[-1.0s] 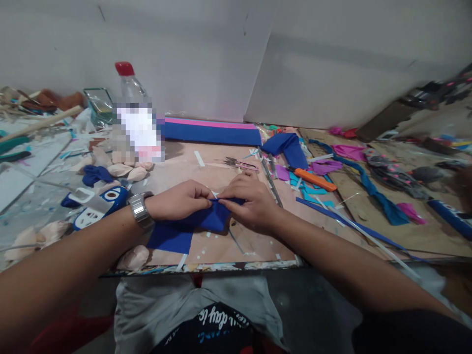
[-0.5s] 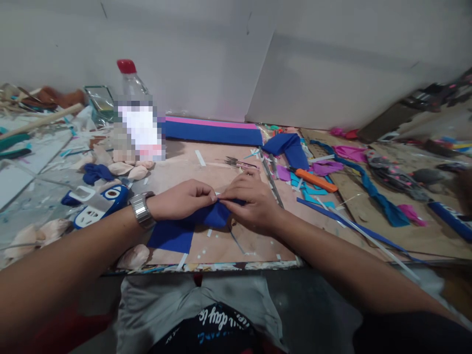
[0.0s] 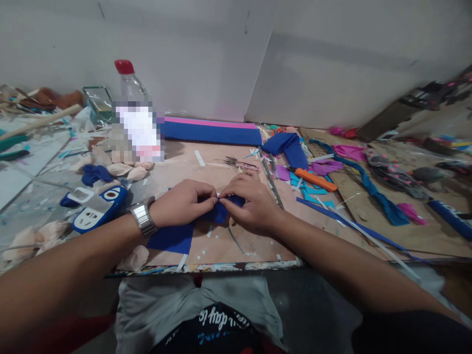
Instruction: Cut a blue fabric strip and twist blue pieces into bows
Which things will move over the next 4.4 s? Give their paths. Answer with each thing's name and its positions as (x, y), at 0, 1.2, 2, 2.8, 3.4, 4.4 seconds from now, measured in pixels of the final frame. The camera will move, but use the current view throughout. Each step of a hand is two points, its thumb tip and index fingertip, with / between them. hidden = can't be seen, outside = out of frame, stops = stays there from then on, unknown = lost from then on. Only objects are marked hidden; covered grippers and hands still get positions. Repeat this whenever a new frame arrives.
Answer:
left hand: (218, 201)/(212, 209) (219, 202)/(212, 210) (212, 201)/(211, 210) (220, 202)/(215, 208) (219, 202)/(215, 209) (208, 197)/(211, 209)

